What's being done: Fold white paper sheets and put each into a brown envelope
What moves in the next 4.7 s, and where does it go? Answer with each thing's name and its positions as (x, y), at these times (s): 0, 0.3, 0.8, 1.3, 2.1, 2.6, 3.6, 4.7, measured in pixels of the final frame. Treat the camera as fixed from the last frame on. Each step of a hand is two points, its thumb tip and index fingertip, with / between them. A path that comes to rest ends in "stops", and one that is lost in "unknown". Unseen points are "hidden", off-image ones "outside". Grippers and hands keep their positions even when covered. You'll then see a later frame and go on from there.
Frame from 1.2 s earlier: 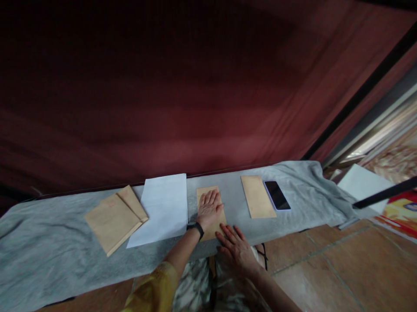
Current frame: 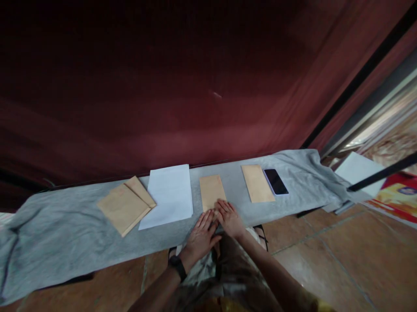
left hand: (220, 237)/(219, 218) (220, 237)/(222, 219) (220, 237)/(222, 219) (222, 222)/(221, 209) (227, 196)/(222, 185) (222, 219)/(225, 207) (219, 236)/(218, 221) (226, 199)/(225, 188)
right hand: (218, 213)/(216, 204) (214, 196)/(216, 187) (220, 211)/(219, 199) (226, 232)/(223, 217) (227, 231)/(223, 217) (228, 232)/(223, 217) (227, 233)/(222, 219) (232, 234)/(222, 218)

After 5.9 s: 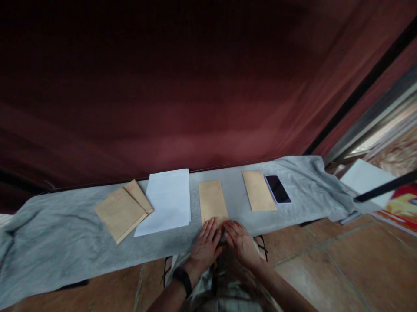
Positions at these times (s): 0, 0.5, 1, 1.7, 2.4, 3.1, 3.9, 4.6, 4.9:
left hand: (222, 246)/(223, 228) (226, 218)/(223, 206) (227, 203)/(222, 192) (219, 245)/(224, 228) (212, 244)/(217, 230) (211, 235)/(218, 229) (220, 222)/(222, 211) (223, 212)/(223, 199) (217, 234)/(221, 221)

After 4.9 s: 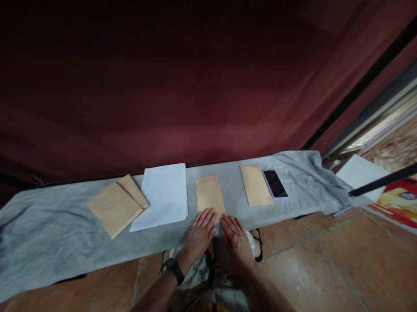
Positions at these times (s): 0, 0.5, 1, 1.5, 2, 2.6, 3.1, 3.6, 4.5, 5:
left hand: (214, 229)/(217, 215) (211, 238)/(214, 222) (208, 240)/(210, 224) (201, 229)/(209, 223) (208, 223)/(213, 216) (222, 196)/(219, 185) (217, 230)/(222, 216) (212, 238)/(216, 224) (208, 226)/(213, 215) (210, 220)/(207, 214)
right hand: (226, 233)/(220, 220) (219, 233)/(216, 221) (220, 234)/(217, 222) (226, 219)/(224, 216) (223, 226)/(219, 218) (220, 234)/(216, 219) (227, 234)/(221, 219) (229, 232)/(223, 221) (223, 214)/(226, 215) (228, 215)/(231, 217)

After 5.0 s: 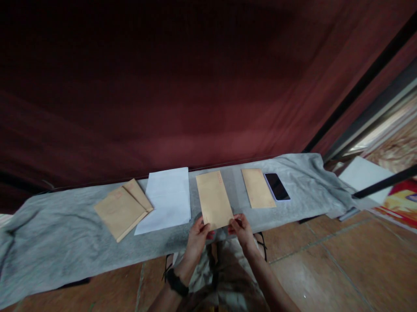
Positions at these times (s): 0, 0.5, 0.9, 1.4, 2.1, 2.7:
left hand: (213, 223)/(210, 217) (214, 224)/(212, 217) (211, 222)/(206, 213) (220, 207)/(220, 196) (222, 207)/(222, 194) (218, 241)/(222, 223)
right hand: (231, 218)/(234, 219) (225, 221)/(224, 227) (226, 230)/(220, 221) (224, 235)/(219, 220) (224, 234)/(218, 221) (228, 236)/(225, 220)

